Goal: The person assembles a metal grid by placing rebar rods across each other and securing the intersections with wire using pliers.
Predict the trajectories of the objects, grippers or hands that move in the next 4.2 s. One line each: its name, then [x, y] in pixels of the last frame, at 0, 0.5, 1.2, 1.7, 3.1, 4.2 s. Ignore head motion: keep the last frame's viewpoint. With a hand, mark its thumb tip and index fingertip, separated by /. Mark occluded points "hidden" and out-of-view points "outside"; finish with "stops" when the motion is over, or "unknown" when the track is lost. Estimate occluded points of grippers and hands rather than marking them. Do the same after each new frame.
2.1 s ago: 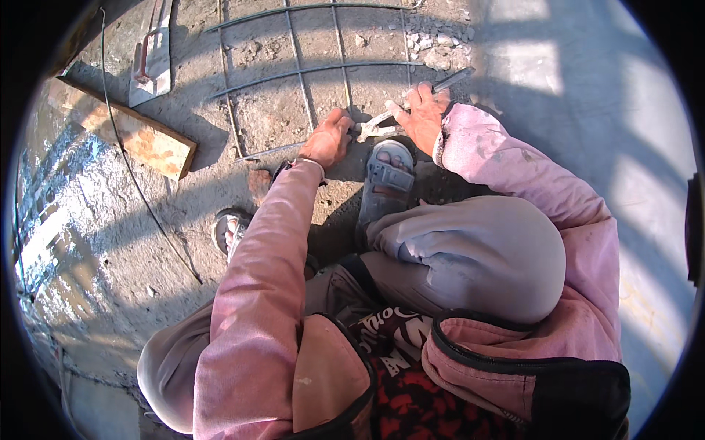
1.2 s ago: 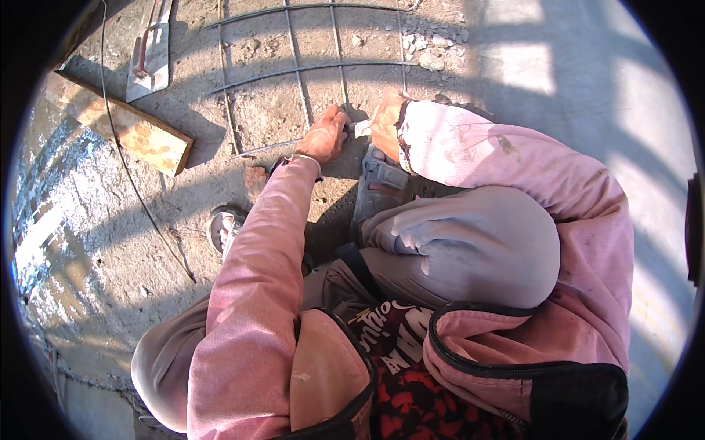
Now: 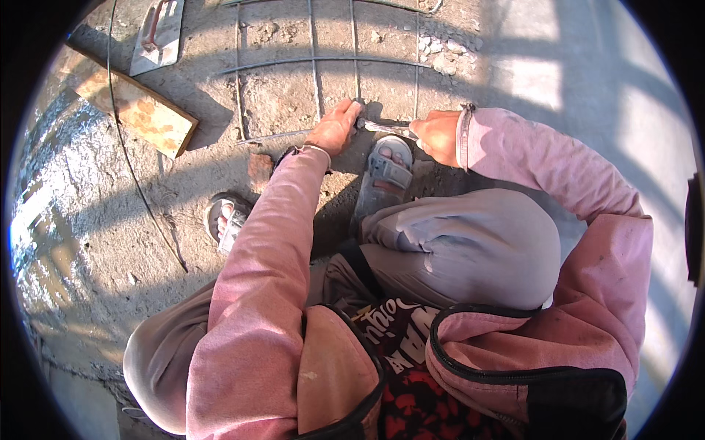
long-handled metal pliers: [399, 131] [399, 127] [410, 139] [411, 139] [402, 175] [390, 179]
left hand: [346, 128]/[359, 111] [344, 129]/[358, 114] [344, 131]/[355, 116] [346, 128]/[357, 115] [345, 134]/[352, 125] [344, 123]/[334, 120]
right hand: [422, 144]/[424, 139] [428, 138]/[423, 124] [447, 158]/[433, 132] [433, 150]/[432, 150] [433, 209]/[432, 187] [440, 200]/[440, 194]

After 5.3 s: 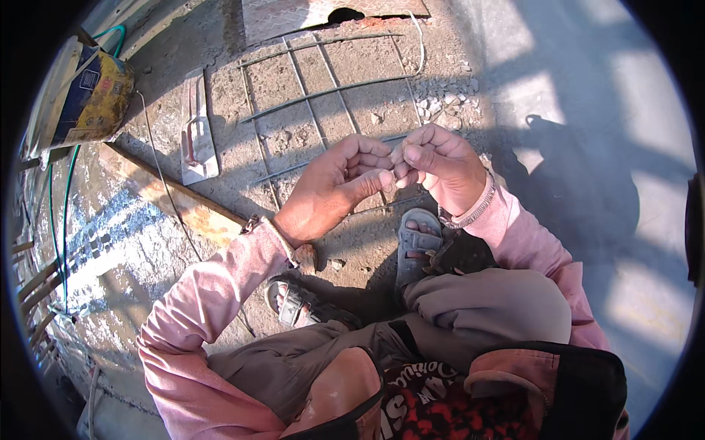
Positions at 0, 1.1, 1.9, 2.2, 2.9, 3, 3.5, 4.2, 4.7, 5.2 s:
short piece of thin tie wire: [394, 167] [368, 163] [366, 177] [365, 176] [359, 180] [354, 178] [349, 194] [353, 233] [351, 248] [356, 173]
left hand: [387, 172]/[388, 155] [353, 167]/[358, 163] [354, 188]/[358, 182] [358, 204]/[355, 181] [350, 191]/[349, 181] [346, 188]/[342, 185] [346, 196]/[354, 204] [343, 241]/[341, 242] [345, 250]/[344, 254] [319, 225]/[313, 215]
right hand: [416, 148]/[409, 148] [383, 168]/[378, 168] [377, 174]/[374, 173] [376, 174]/[373, 174] [369, 179]/[375, 173] [366, 175]/[373, 170] [358, 183]/[348, 182] [363, 233]/[364, 227] [362, 244]/[364, 237] [358, 169]/[356, 170]

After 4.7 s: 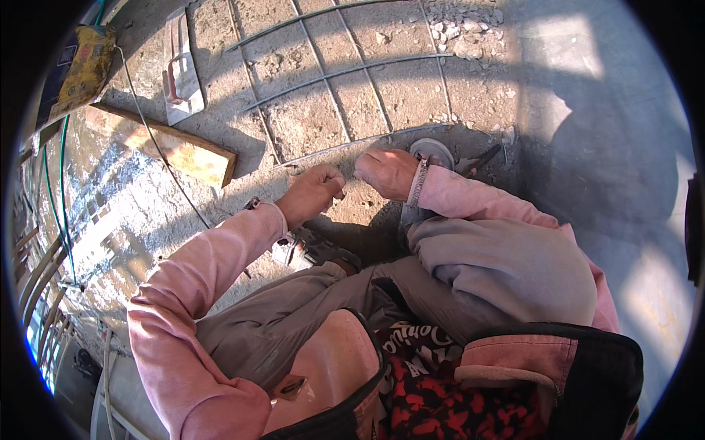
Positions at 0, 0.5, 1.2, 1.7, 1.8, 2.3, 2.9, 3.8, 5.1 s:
short piece of thin tie wire: [350, 179] [359, 97] [325, 124] hidden hidden hidden [348, 130] [344, 128] [337, 127]
left hand: [344, 182]/[342, 187] [315, 155]/[310, 144] [316, 156]/[312, 148] [325, 160]/[324, 146] [330, 160]/[331, 144] [335, 164]/[336, 148] [322, 159]/[327, 145] [318, 146]/[330, 140] [320, 158]/[320, 150]
right hand: [363, 176]/[365, 168] [361, 92]/[359, 94] [327, 120]/[330, 118] [376, 93]/[374, 90] [366, 101]/[365, 93] [346, 102]/[345, 99] [357, 128]/[359, 125] [357, 129]/[356, 124] [348, 129]/[347, 124]

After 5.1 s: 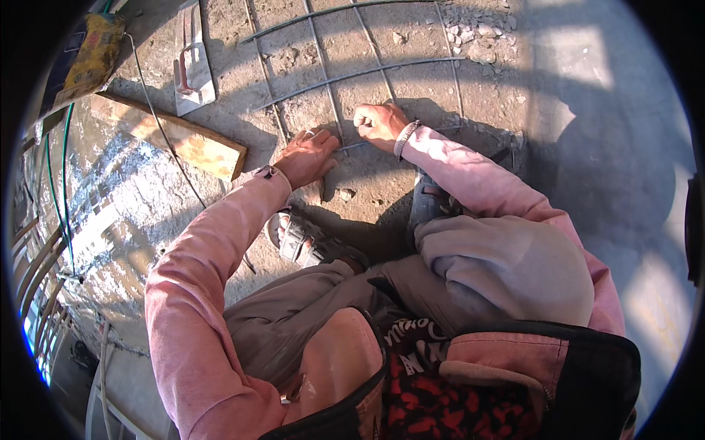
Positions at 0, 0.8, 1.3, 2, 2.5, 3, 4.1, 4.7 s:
long-handled metal pliers: [497, 157] [497, 157] [497, 157] [497, 157] [497, 157] [497, 157] [475, 192] [453, 172]
short piece of thin tie wire: [349, 124] [343, 137] [341, 139] [341, 146] [344, 147] [343, 153] hidden hidden
left hand: [332, 155]/[332, 146] [330, 155]/[339, 147] [327, 160]/[336, 149] [322, 162]/[329, 152] [337, 152]/[334, 145] [343, 145]/[337, 152] [336, 154]/[330, 152] [349, 135]/[343, 130]
right hand: [361, 126]/[360, 122] [353, 132]/[347, 128] [348, 138]/[344, 132] [350, 137]/[347, 132] [351, 146]/[351, 135] [356, 173]/[346, 159] [484, 176]/[487, 164] [478, 202]/[477, 183]

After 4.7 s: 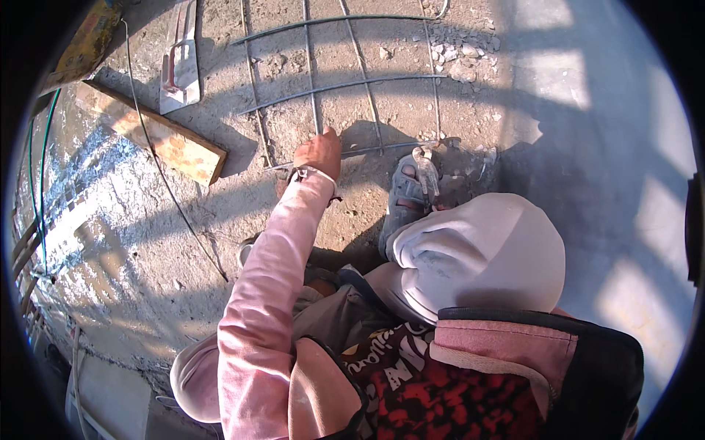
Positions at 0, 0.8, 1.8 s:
long-handled metal pliers: [428, 185] [378, 150] [337, 182]
left hand: [328, 145]/[322, 140] [372, 130]/[392, 125] [347, 152]/[362, 150]
right hand: [450, 214]/[450, 196] [425, 132]/[409, 120] [364, 155]/[369, 141]

